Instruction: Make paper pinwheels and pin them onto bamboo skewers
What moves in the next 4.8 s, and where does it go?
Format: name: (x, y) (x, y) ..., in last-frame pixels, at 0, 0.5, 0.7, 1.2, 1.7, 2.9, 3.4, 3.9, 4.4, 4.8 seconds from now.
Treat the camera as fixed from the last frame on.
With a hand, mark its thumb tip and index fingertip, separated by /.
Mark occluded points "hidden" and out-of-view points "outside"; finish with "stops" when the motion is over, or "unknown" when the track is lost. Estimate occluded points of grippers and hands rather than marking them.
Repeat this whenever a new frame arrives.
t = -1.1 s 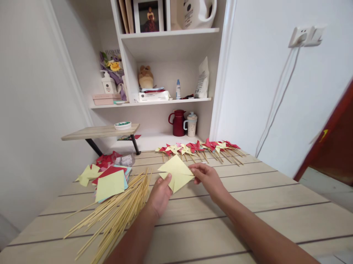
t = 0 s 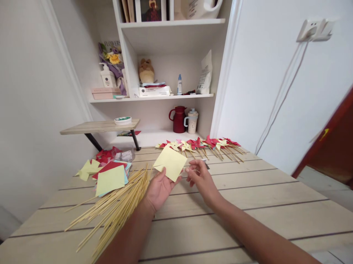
pale yellow pinwheel paper: (170, 163) (183, 166) (187, 169) (183, 179) (172, 168) (177, 169) (176, 171) (176, 171) (181, 177) (190, 163)
left hand: (168, 167)/(172, 160) (173, 170)/(182, 166) (161, 163)/(174, 161) (182, 178)/(184, 168) (169, 168)/(173, 161) (178, 171)/(181, 163) (181, 175)/(180, 165) (178, 174)/(181, 173) (182, 181)/(185, 178) (172, 166)/(171, 158)
right hand: (187, 169)/(189, 163) (190, 164)/(188, 162) (193, 164)/(193, 168) (187, 169)/(188, 173) (184, 181)/(177, 175) (184, 174)/(185, 178) (182, 176)/(185, 181) (187, 171)/(189, 156) (186, 175)/(183, 173) (190, 166)/(189, 164)

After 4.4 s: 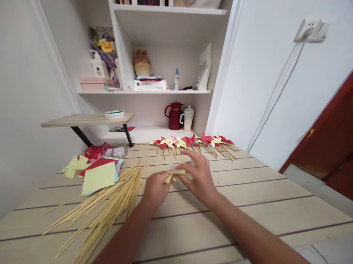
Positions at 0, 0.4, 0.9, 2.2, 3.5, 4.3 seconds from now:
pale yellow pinwheel paper: (174, 175) (184, 160) (180, 165) (176, 169) (163, 167) (165, 165)
left hand: (175, 179)/(179, 175) (165, 162)/(164, 155) (173, 168)/(179, 165) (174, 170)/(176, 170) (164, 166)/(164, 167) (167, 167)/(167, 168)
right hand: (180, 172)/(177, 170) (185, 162)/(183, 161) (181, 167)/(181, 167) (177, 170)/(175, 171) (175, 182)/(167, 176) (173, 176)/(172, 179)

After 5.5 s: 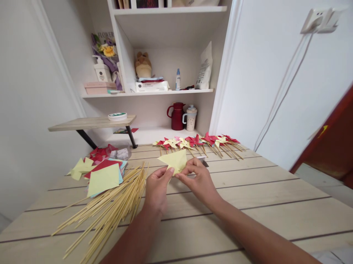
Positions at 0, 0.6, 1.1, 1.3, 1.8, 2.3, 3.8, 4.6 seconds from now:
pale yellow pinwheel paper: (174, 163) (180, 170) (185, 170) (187, 165) (182, 170) (182, 176) (188, 191) (189, 193)
left hand: (175, 169)/(173, 169) (177, 172)/(178, 173) (175, 169)/(173, 161) (167, 162)/(165, 157) (182, 172)/(180, 173) (181, 173)/(180, 177) (190, 182)/(187, 187) (190, 185)/(187, 190)
right hand: (176, 174)/(182, 178) (182, 171)/(183, 156) (183, 171)/(184, 169) (187, 165)/(185, 164) (183, 170)/(182, 169) (187, 162)/(184, 158) (185, 177)/(185, 181) (187, 177)/(185, 183)

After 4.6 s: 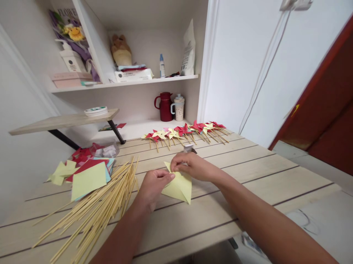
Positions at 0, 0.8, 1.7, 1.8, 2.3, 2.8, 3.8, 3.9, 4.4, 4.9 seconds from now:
pale yellow pinwheel paper: (177, 183) (174, 178) (176, 181) (176, 180) (172, 173) (174, 171) (174, 176) (174, 177) (162, 168) (152, 162)
left hand: (177, 175)/(175, 180) (174, 170)/(172, 175) (176, 173)/(174, 178) (176, 173)/(174, 178) (171, 166)/(170, 169) (172, 167)/(171, 167) (173, 170)/(172, 174) (173, 171)/(172, 174) (160, 164)/(160, 167) (151, 159)/(151, 161)
right hand: (175, 168)/(173, 173) (173, 167)/(175, 170) (176, 171)/(182, 173) (175, 171)/(181, 173) (172, 171)/(176, 171) (176, 169)/(179, 169) (175, 172)/(181, 173) (174, 172)/(181, 173) (176, 156)/(174, 149) (163, 175)/(159, 168)

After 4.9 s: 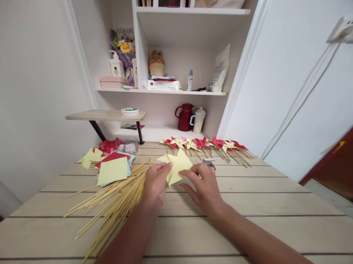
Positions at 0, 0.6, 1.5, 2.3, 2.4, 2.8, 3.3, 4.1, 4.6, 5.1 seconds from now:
pale yellow pinwheel paper: (175, 166) (177, 165) (179, 164) (182, 164) (182, 164) (182, 164) (183, 164) (191, 170) (195, 167) (194, 168)
left hand: (176, 162)/(173, 164) (177, 162)/(175, 163) (178, 163)/(177, 164) (182, 164)/(179, 165) (182, 165)/(180, 166) (182, 165)/(180, 167) (179, 165)/(179, 170) (187, 168)/(185, 162) (194, 172)/(191, 171) (192, 169)/(191, 167)
right hand: (184, 181)/(181, 173) (185, 177)/(184, 170) (185, 176)/(183, 178) (188, 169)/(192, 176) (188, 168)/(192, 175) (189, 169)/(193, 176) (190, 167)/(192, 158) (191, 171)/(197, 175) (196, 166)/(196, 168) (194, 168)/(193, 169)

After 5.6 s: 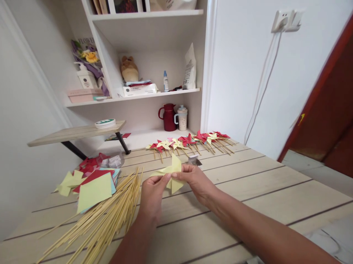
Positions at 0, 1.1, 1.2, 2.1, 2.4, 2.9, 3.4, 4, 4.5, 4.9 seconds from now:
pale yellow pinwheel paper: (173, 174) (161, 173) (161, 172) (166, 172) (166, 172) (163, 171) (168, 173) (169, 174) (170, 177) (172, 173)
left hand: (171, 174)/(170, 176) (161, 171)/(161, 173) (161, 171)/(162, 173) (166, 173)/(166, 175) (167, 173)/(166, 176) (164, 173)/(164, 175) (167, 175)/(169, 177) (168, 175)/(168, 177) (167, 178)/(173, 181) (167, 173)/(165, 168)
right hand: (172, 175)/(174, 175) (169, 181)/(168, 184) (169, 179)/(169, 182) (172, 174)/(177, 180) (172, 173)/(177, 180) (172, 171)/(173, 164) (171, 178)/(172, 158) (169, 180)/(170, 170) (172, 177)/(170, 172) (175, 173)/(180, 176)

